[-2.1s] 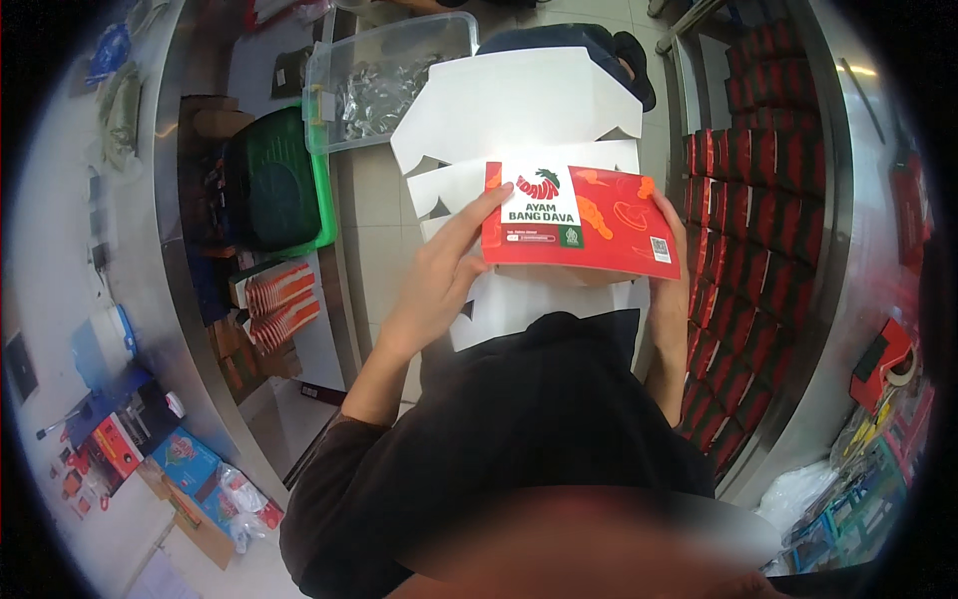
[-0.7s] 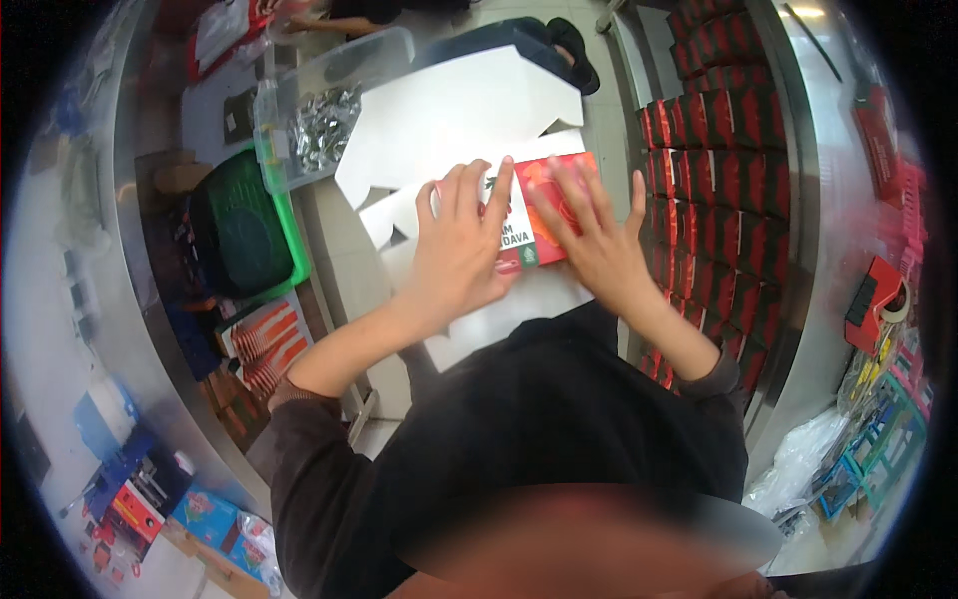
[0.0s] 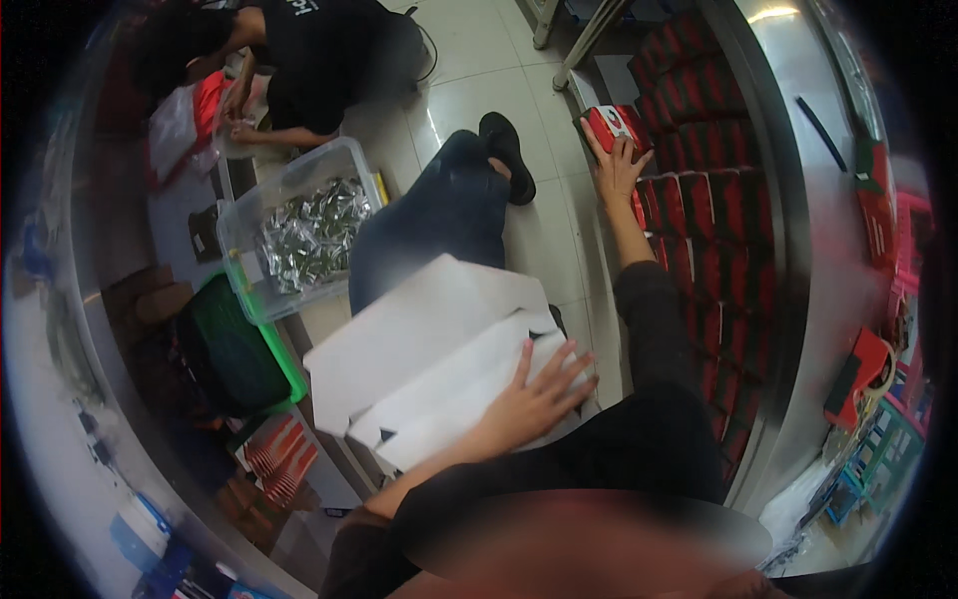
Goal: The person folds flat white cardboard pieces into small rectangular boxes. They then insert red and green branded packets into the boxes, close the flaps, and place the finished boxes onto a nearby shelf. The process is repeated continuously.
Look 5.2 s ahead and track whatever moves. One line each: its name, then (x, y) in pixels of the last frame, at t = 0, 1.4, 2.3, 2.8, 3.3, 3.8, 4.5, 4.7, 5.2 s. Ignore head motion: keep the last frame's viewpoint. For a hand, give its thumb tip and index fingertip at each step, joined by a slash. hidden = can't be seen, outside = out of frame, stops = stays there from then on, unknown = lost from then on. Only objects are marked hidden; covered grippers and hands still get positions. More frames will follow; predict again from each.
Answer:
red and white cardboard food box: (615, 132) (615, 186) stops
red and white cardboard food box: (442, 359) (442, 390) (490, 413) (495, 486) (483, 496) (515, 478) (435, 377) (458, 415) (482, 458)
left hand: (567, 403)/(595, 376) (539, 430)/(535, 411) (616, 446)/(628, 423) (526, 512)/(523, 505) (511, 516)/(504, 532) (517, 521)/(409, 546) (475, 406)/(493, 372) (504, 444)/(532, 410) (537, 463)/(543, 448)
right hand: (602, 157)/(583, 120) (592, 382)/(570, 366) (610, 471)/(630, 413) (627, 448)/(690, 420) (541, 482)/(565, 411) (592, 455)/(610, 429) (493, 473)/(481, 471) (515, 470)/(486, 480) (606, 450)/(613, 447)

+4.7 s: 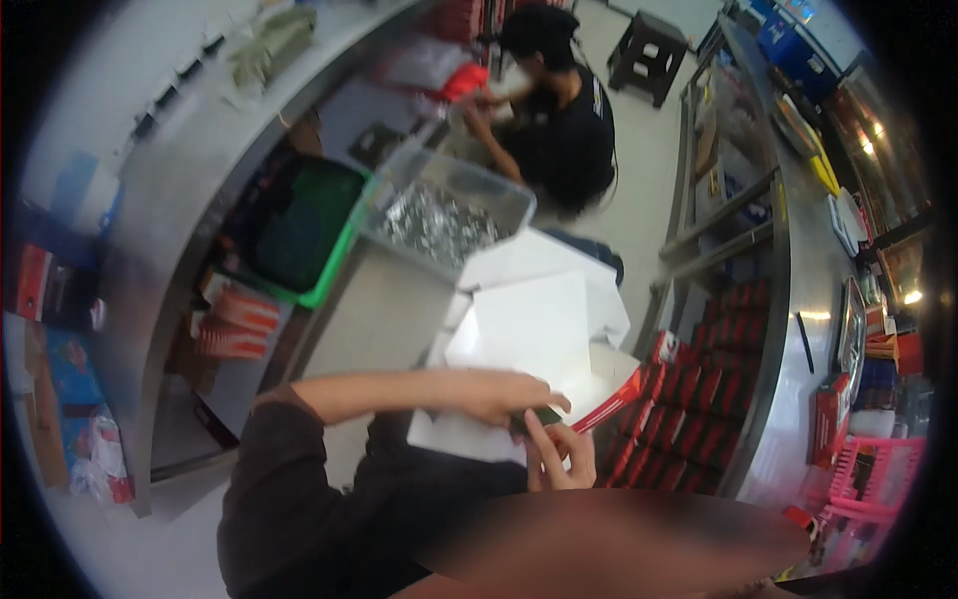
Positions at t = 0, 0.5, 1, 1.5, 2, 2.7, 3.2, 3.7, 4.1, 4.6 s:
red and white cardboard food box: (546, 359) (561, 389) (562, 371) (593, 338) (567, 342) (549, 380) (562, 369) (544, 379) (521, 388) (513, 385)
left hand: (518, 431)/(566, 411) (562, 439)/(571, 431) (569, 428)/(580, 416) (606, 438)/(632, 429) (508, 412)/(524, 414) (516, 338)/(535, 320) (493, 330)/(536, 308) (478, 368)/(500, 352) (467, 377)/(479, 337) (473, 416)/(536, 356)
right hand: (530, 444)/(530, 418) (614, 458)/(635, 440) (618, 459)/(624, 476) (599, 433)/(625, 423) (716, 482)/(679, 447) (608, 380)/(605, 365) (624, 385)/(634, 365) (617, 432)/(596, 395) (564, 427)/(565, 405) (513, 438)/(549, 347)

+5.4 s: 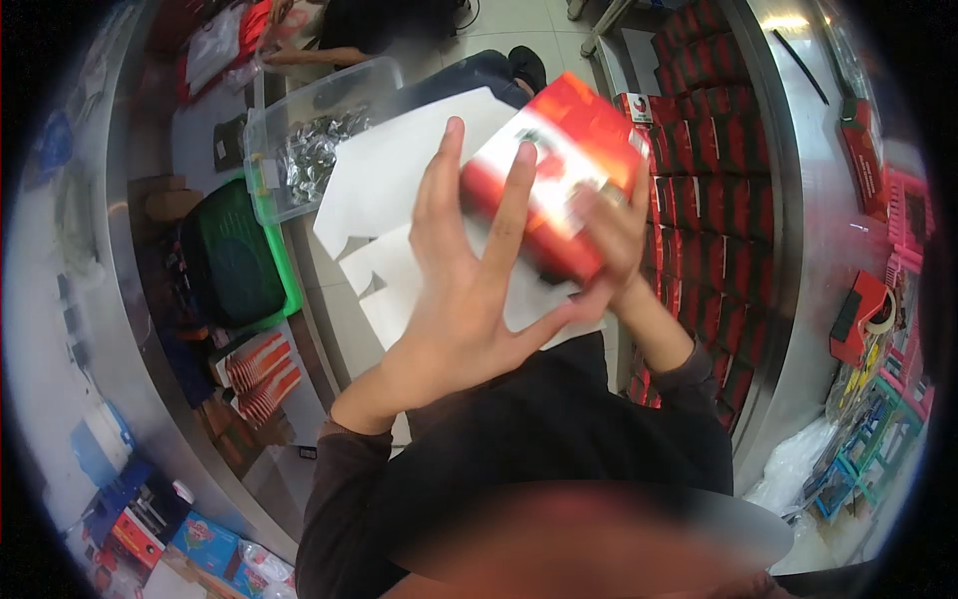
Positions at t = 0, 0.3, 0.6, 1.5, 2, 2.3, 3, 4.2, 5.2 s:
red and white cardboard food box: (554, 172) (638, 74) (645, 107) stops
red and white cardboard food box: (419, 225) (419, 225) (419, 225) (419, 225) (418, 281) (428, 277) (425, 271) (343, 441) (482, 380)
left hand: (564, 295)/(539, 151) (577, 300)/(604, 250) (575, 296)/(598, 267) (553, 293)/(544, 253) (557, 296)/(529, 255) (583, 248)/(546, 205) (538, 263)/(525, 246) (540, 328)/(545, 309) (571, 361)/(552, 191)
right hand: (535, 281)/(564, 221) (634, 102)/(623, 64) (643, 121)/(629, 86) (590, 222)/(581, 213) (576, 257)/(576, 225) (576, 276)/(583, 235) (563, 263)/(566, 229) (650, 375)/(711, 264) (658, 305)/(680, 233)

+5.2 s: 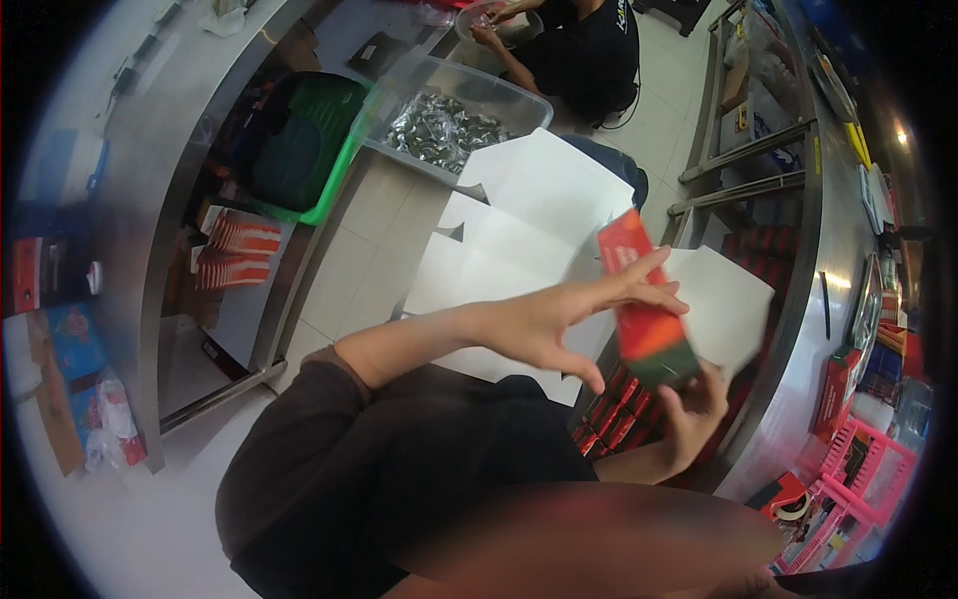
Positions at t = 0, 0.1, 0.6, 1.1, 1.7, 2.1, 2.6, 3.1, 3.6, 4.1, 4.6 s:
red and white cardboard food box: (674, 307) (661, 299) (646, 337) (549, 244) (558, 248) (602, 242) (581, 223) (555, 278) (559, 268) (544, 263) (526, 296)
left hand: (601, 387)/(670, 266) (600, 336)/(627, 216) (577, 392)/(645, 264) (522, 314)/(548, 280) (563, 325)/(573, 314) (604, 305)/(614, 281) (599, 329)/(628, 312) (471, 304)/(474, 308) (511, 263)/(519, 237) (446, 241)/(494, 205) (461, 275)/(471, 224)
right hand: (653, 395)/(689, 357) (656, 375)/(689, 347) (691, 335)/(705, 306) (536, 323)/(567, 288) (595, 338)/(587, 302) (565, 325)/(580, 346) (595, 328)/(633, 308) (668, 313)/(710, 293) (617, 290)/(646, 280) (613, 290)/(624, 252) (620, 328)/(586, 293)

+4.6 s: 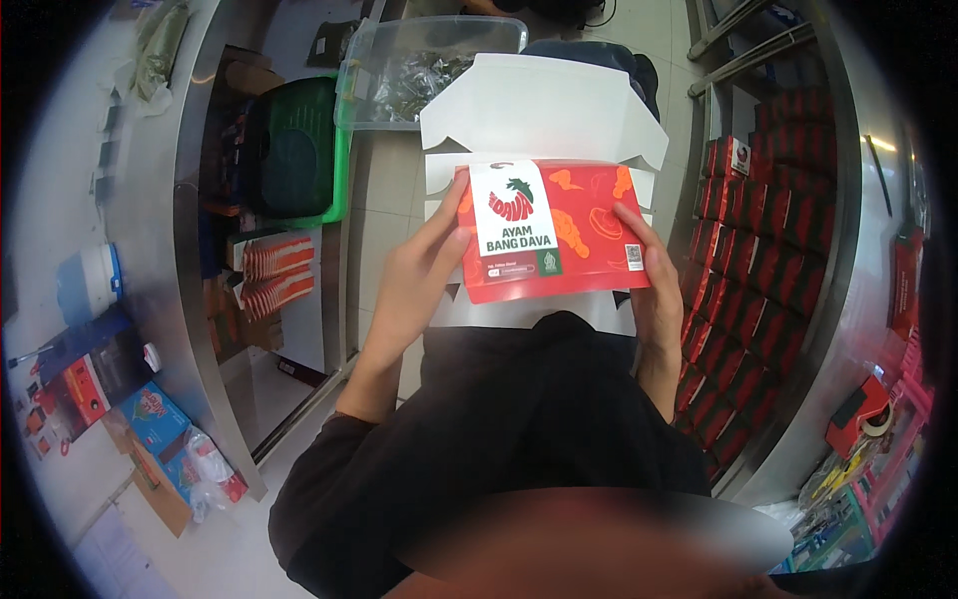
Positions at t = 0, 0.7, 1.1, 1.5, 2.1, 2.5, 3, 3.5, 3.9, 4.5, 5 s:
red and white cardboard food box: (551, 229) (521, 212) (516, 209) (517, 199) (506, 195) (512, 200) (530, 195) (536, 197) stops
left hand: (465, 234)/(459, 176) (442, 222)/(440, 164) (504, 272)/(521, 166) (489, 240)/(509, 156) (486, 272)/(493, 182) (477, 244)/(502, 199) (499, 242)/(538, 174) (551, 233)/(577, 157) (562, 215)/(587, 156) stops
right hand: (658, 244)/(614, 210) (578, 250)/(577, 217) (559, 266)/(545, 155) (551, 221)/(526, 163) (500, 265)/(499, 170) (507, 260)/(504, 178) (535, 248)/(526, 179) (556, 244)/(570, 167) (566, 244)/(581, 168) unknown

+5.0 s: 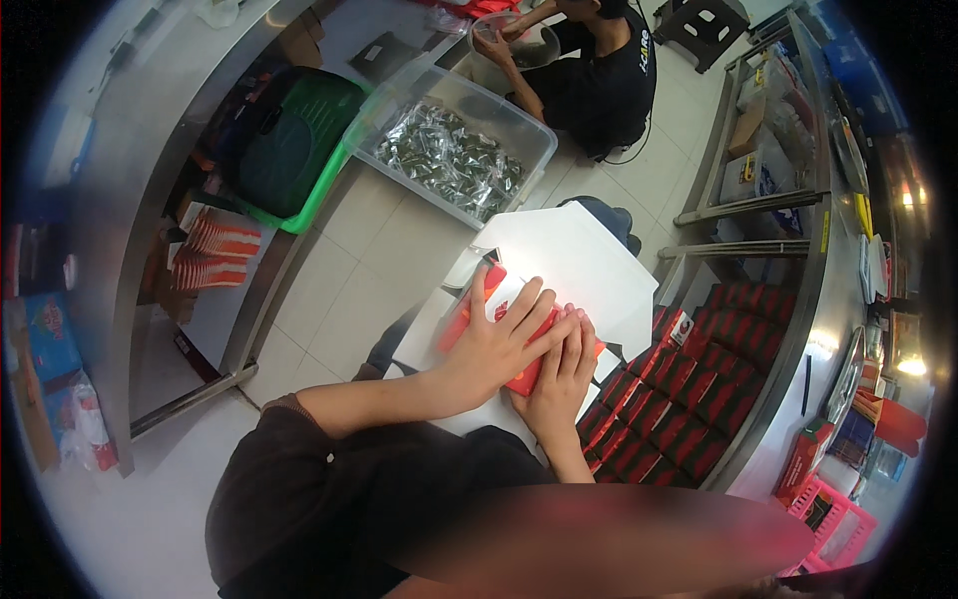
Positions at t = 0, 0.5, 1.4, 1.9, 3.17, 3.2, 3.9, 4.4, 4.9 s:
red and white cardboard food box: (518, 332) (516, 329) (615, 334) (688, 319) (692, 332) stops
red and white cardboard food box: (554, 285) (554, 285) (554, 285) (554, 285) (530, 324) (522, 324) (580, 332) (653, 365) (583, 393)
left hand: (522, 350)/(571, 314) (520, 351)/(568, 314) (575, 362)/(552, 306) (559, 413)/(593, 385) (537, 382)/(538, 364) (533, 381)/(533, 365) (572, 382)/(583, 360) (611, 450)/(640, 431) (556, 402)/(570, 343)
right hand: (512, 369)/(558, 316) (509, 369)/(556, 315) (556, 380)/(603, 367) (655, 337)/(694, 332) (608, 373)/(610, 353) (591, 392)/(589, 369) (553, 481)/(597, 419) (623, 464)/(660, 425) (600, 392)/(631, 361)

